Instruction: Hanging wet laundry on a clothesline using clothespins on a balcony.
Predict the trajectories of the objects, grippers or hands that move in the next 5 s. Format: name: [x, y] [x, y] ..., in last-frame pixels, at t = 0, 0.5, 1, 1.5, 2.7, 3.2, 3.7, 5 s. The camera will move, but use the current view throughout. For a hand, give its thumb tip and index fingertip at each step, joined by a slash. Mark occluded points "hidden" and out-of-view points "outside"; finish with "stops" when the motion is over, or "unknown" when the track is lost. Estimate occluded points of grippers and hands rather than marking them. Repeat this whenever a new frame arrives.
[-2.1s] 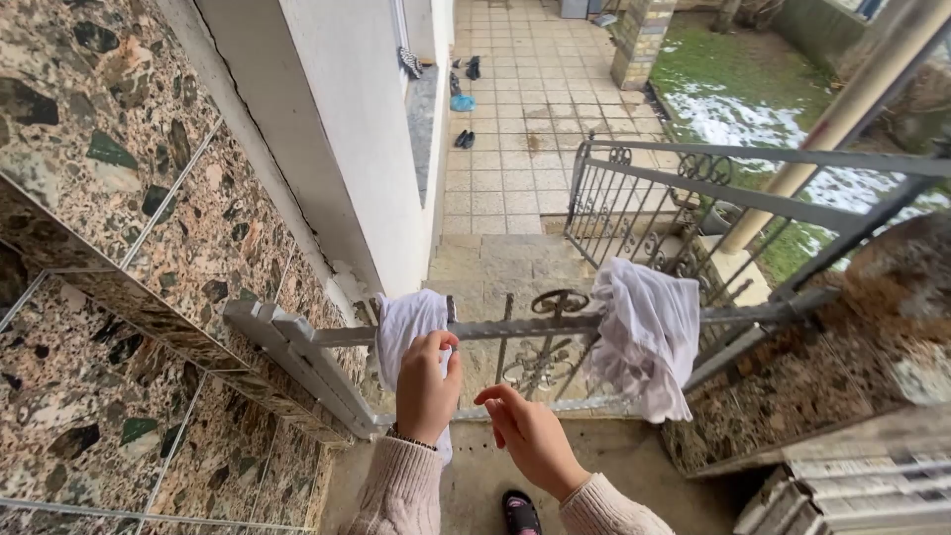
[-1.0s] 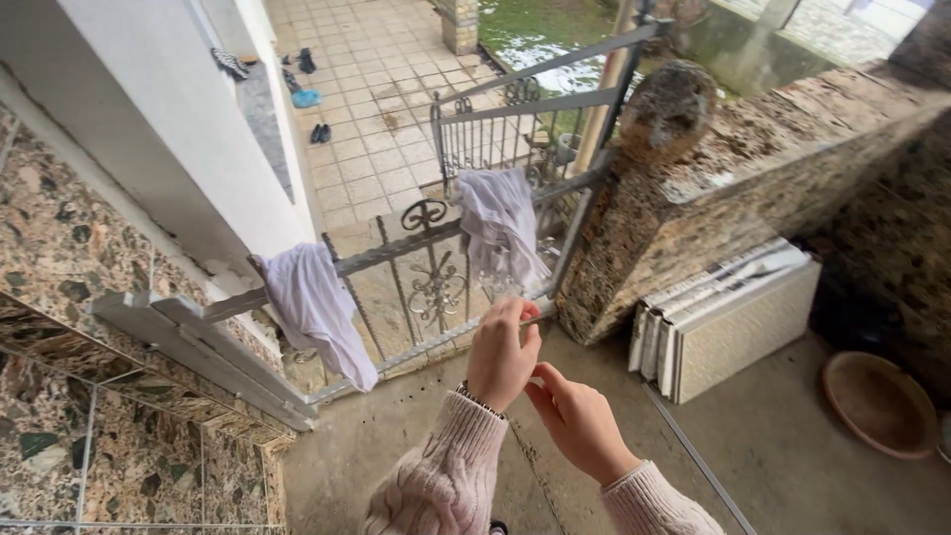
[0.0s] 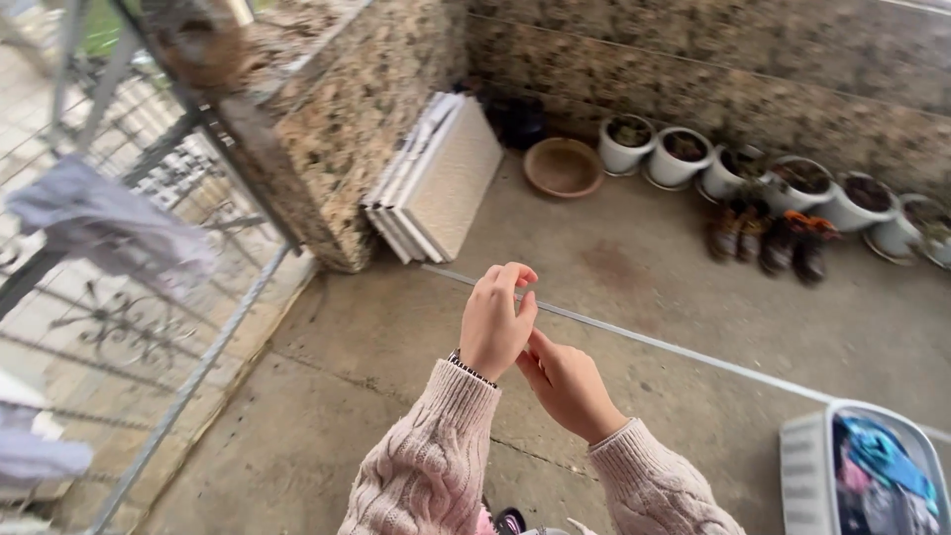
left hand: [527, 297]/[531, 282] [697, 308]/[710, 301] [901, 309]/[916, 309] outside outside outside outside outside
right hand: [524, 356]/[521, 352] [671, 364]/[668, 347] [848, 346]/[852, 332] outside outside outside outside outside

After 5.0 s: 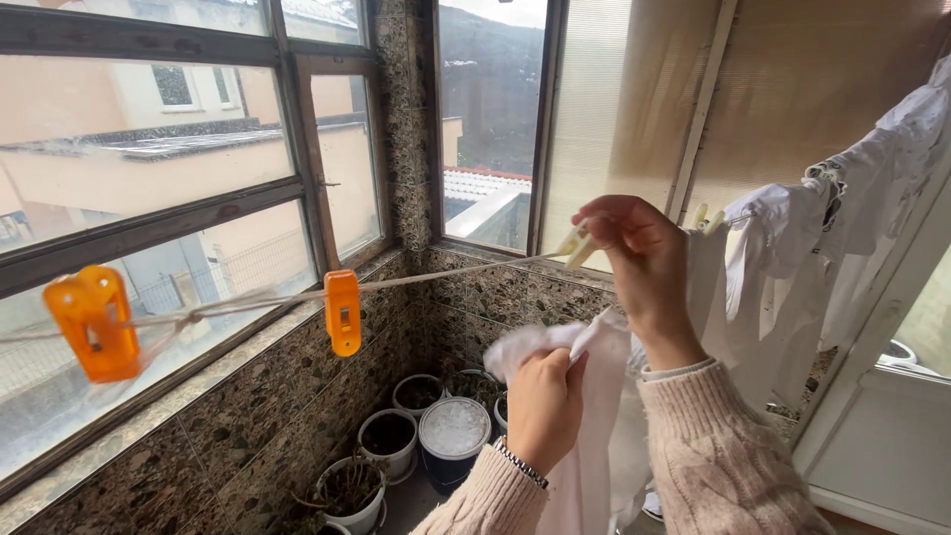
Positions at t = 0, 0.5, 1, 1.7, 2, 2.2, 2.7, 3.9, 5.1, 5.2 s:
white undershirt: [582, 394] [546, 460] outside outside outside outside outside hidden hidden hidden
pale yellow clothespin: [580, 242] [536, 254] [536, 254] [536, 254] [536, 254] [536, 254] [536, 254] hidden hidden hidden
left hand: [580, 354]/[570, 385] [543, 382]/[527, 407] [532, 484]/[532, 499] outside outside outside outside unknown
right hand: [589, 220]/[584, 213] [537, 281]/[571, 200] [522, 480]/[545, 487] outside outside outside outside unknown

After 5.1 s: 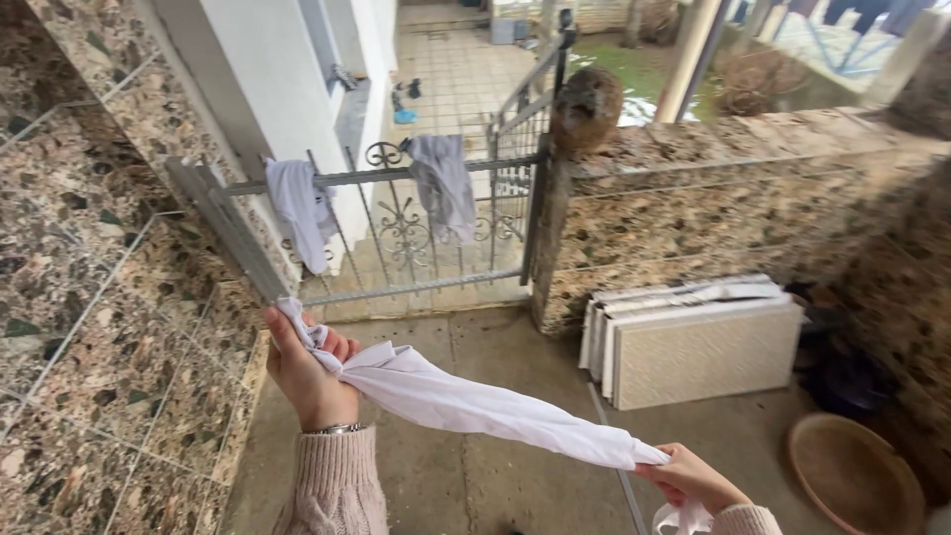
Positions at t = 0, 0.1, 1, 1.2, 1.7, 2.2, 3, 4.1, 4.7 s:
white undershirt: [475, 406] [465, 385] [379, 302] [352, 277] [307, 230] [293, 186] [305, 210] [305, 210] hidden
left hand: [267, 310]/[312, 331] [263, 285]/[309, 304] [140, 263]/[183, 265] [114, 252]/[156, 256] [94, 230]/[130, 239] [155, 221]/[175, 232] [279, 261]/[278, 266] [283, 311]/[290, 312] [391, 418]/[393, 417]
right hand: [628, 468]/[652, 475] [628, 433]/[655, 445] [540, 262]/[544, 268] [502, 221]/[503, 229] [420, 149]/[422, 157] [349, 91]/[345, 99] [291, 102]/[293, 109] [268, 164]/[263, 152] [234, 261]/[224, 251]

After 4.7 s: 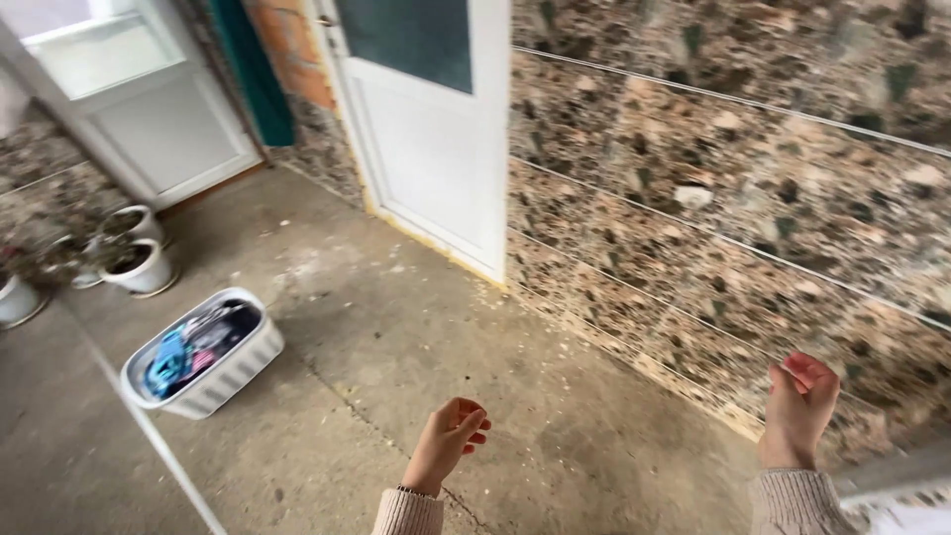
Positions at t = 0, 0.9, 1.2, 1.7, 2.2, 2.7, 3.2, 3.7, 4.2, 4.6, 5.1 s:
left hand: [481, 412]/[485, 417] [190, 455]/[203, 457] [119, 424]/[133, 427] [37, 402]/[51, 406] outside outside outside outside outside outside outside
right hand: [776, 367]/[794, 359] [393, 254]/[397, 246] [324, 237]/[324, 230] [231, 245]/[231, 243] [132, 237]/[131, 237] [69, 234]/[68, 233] [4, 195]/[3, 195] outside outside outside outside

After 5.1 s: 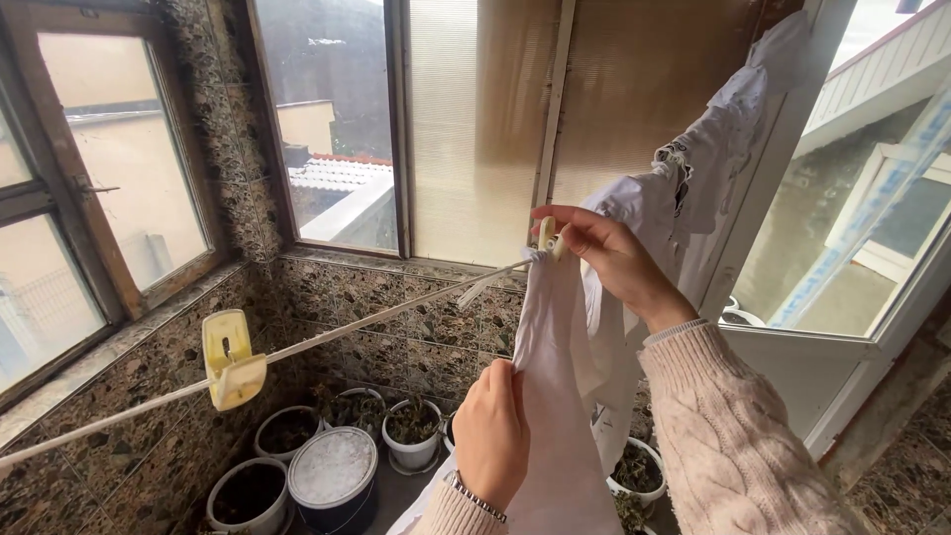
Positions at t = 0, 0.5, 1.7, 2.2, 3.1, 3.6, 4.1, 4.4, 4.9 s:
white undershirt: [557, 409] [555, 411] [475, 492] outside outside outside outside outside hidden
pale yellow clothespin: [550, 238] [562, 219] [533, 249] [533, 249] [533, 249] [533, 249] [533, 249] hidden hidden
left hand: [515, 375]/[512, 392] [512, 407]/[516, 394] [573, 499]/[574, 486] outside outside outside outside outside outside
right hand: [560, 229]/[532, 217] [575, 200]/[558, 197] [560, 512]/[531, 462] outside outside outside unknown

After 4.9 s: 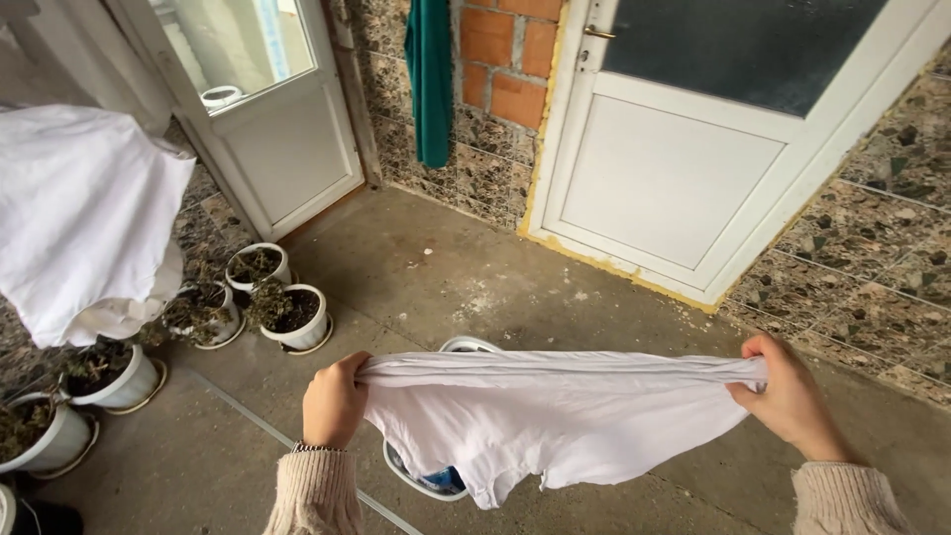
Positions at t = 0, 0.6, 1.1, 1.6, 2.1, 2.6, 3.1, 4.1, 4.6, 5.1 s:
white undershirt: [542, 416] [671, 391] [822, 358] outside outside outside outside outside outside outside
left hand: [351, 384]/[373, 373] [520, 335]/[543, 311] [700, 307]/[695, 308] outside outside outside outside outside outside outside
right hand: [730, 389]/[742, 363] [829, 385]/[837, 407] outside outside outside outside outside outside outside outside

